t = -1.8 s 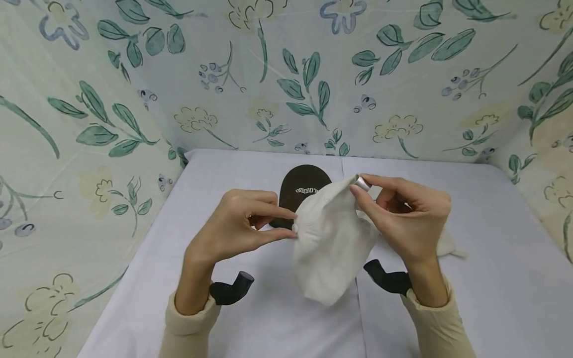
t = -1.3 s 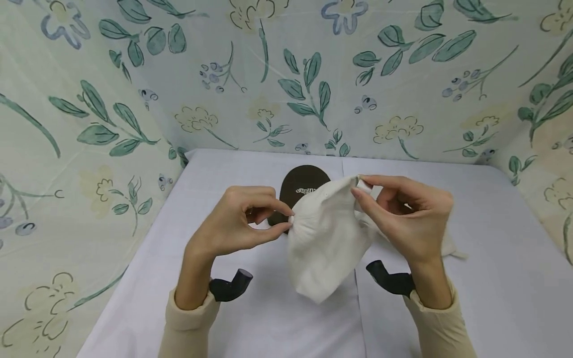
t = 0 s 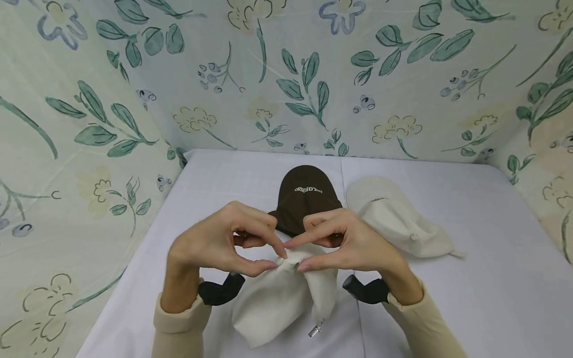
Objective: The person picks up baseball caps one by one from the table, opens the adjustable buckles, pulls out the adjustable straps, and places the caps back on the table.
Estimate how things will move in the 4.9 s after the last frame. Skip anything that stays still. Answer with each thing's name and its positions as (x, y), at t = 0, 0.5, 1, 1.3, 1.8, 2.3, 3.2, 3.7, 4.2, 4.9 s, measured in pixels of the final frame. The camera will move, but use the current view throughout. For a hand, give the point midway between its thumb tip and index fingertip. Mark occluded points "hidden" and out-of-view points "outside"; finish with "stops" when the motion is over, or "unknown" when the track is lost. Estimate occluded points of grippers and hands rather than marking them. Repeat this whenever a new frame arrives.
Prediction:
white baseball cap with dark lettering: (285, 295) (284, 304) (292, 289) (294, 244) (293, 247) (282, 244) (260, 246) (240, 215) (241, 159) (234, 191)
left hand: (281, 265) (281, 275) (280, 254) (277, 234) (274, 221) (269, 215) (250, 216) (234, 185) (230, 128) (216, 177)
right hand: (300, 263) (296, 270) (301, 250) (318, 222) (321, 217) (316, 220) (294, 223) (279, 188) (265, 129) (241, 177)

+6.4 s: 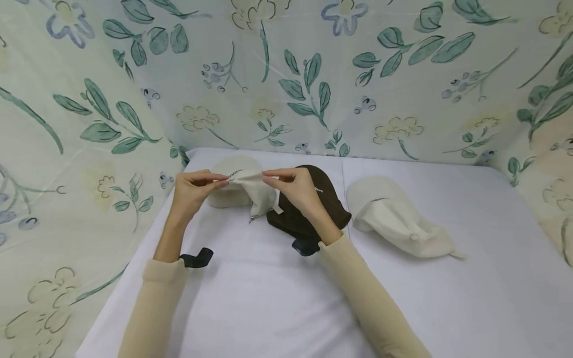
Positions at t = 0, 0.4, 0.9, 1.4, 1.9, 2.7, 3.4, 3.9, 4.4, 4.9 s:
left hand: (229, 180) (250, 185) (285, 202) (307, 219) (312, 227) (315, 235) (314, 229) (313, 224) (314, 220) (314, 218)
right hand: (269, 177) (298, 182) (327, 204) (334, 222) (328, 231) (327, 235) (328, 229) (328, 224) (330, 221) (330, 219)

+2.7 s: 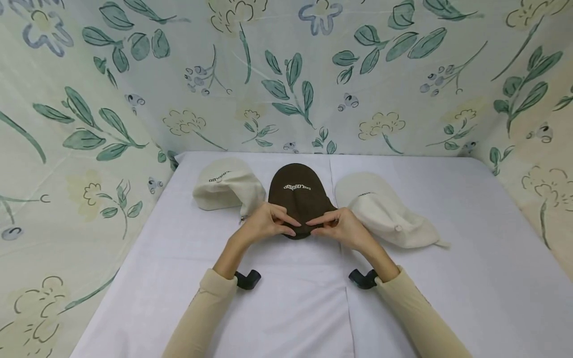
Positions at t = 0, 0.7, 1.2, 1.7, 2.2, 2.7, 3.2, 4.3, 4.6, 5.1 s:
dark brown baseball cap: (298, 200) (299, 199) (298, 199) (298, 199) (298, 199) (299, 207) (298, 215) (305, 213) (312, 209) (318, 204)
left hand: (302, 232) (301, 226) (299, 220) (300, 217) (300, 215) (298, 208) (292, 193) (289, 189) (302, 194) (310, 194)
right hand: (314, 231) (314, 224) (314, 220) (316, 217) (316, 215) (316, 211) (313, 196) (322, 183) (328, 178) (336, 173)

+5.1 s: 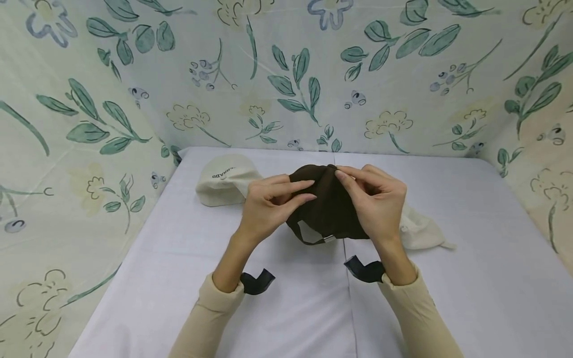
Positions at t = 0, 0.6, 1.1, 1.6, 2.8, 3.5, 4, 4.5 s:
dark brown baseball cap: (325, 204) (321, 198) (323, 202) (321, 209) (293, 200) (292, 195) (290, 191) (292, 185)
left hand: (317, 194) (325, 195) (321, 195) (318, 195) (288, 172) (281, 167) (281, 166) (306, 195)
right hand: (344, 173) (347, 171) (346, 170) (339, 173) (308, 228) (304, 230) (307, 219) (320, 204)

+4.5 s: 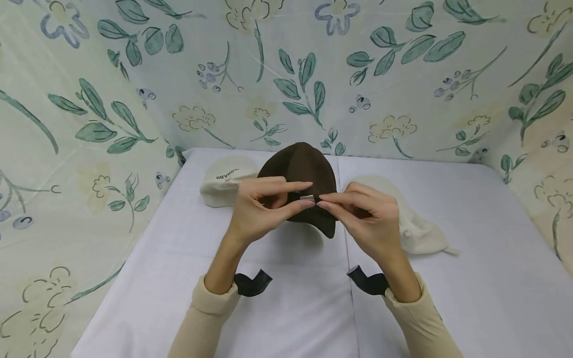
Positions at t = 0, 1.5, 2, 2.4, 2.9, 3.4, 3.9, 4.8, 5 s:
dark brown baseball cap: (299, 186) (311, 189) (301, 189) (295, 186) (296, 192) (297, 198) (297, 200) (301, 204) (301, 204)
left hand: (313, 196) (321, 205) (312, 194) (307, 188) (309, 189) stops

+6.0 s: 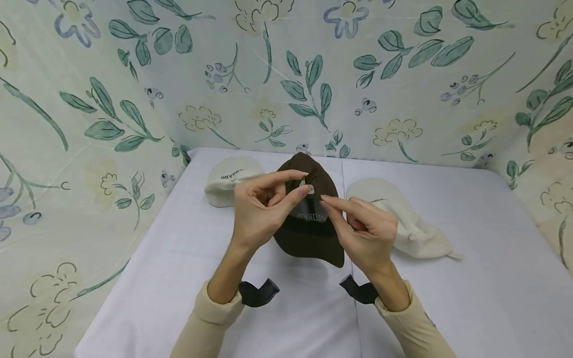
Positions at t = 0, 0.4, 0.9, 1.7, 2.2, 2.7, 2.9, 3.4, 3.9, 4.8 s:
dark brown baseball cap: (309, 210) (310, 210) (309, 210) (310, 211) (315, 218) (317, 219) (319, 219) (324, 221) (323, 220) (319, 221)
left hand: (310, 184) (311, 183) (311, 184) (315, 185) (318, 189) (323, 195) (323, 196) (318, 190) (317, 188) (313, 183)
right hand: (330, 205) (330, 204) (331, 205) (337, 199) (346, 192) (351, 190) (351, 189) (351, 189) (349, 189) (342, 194)

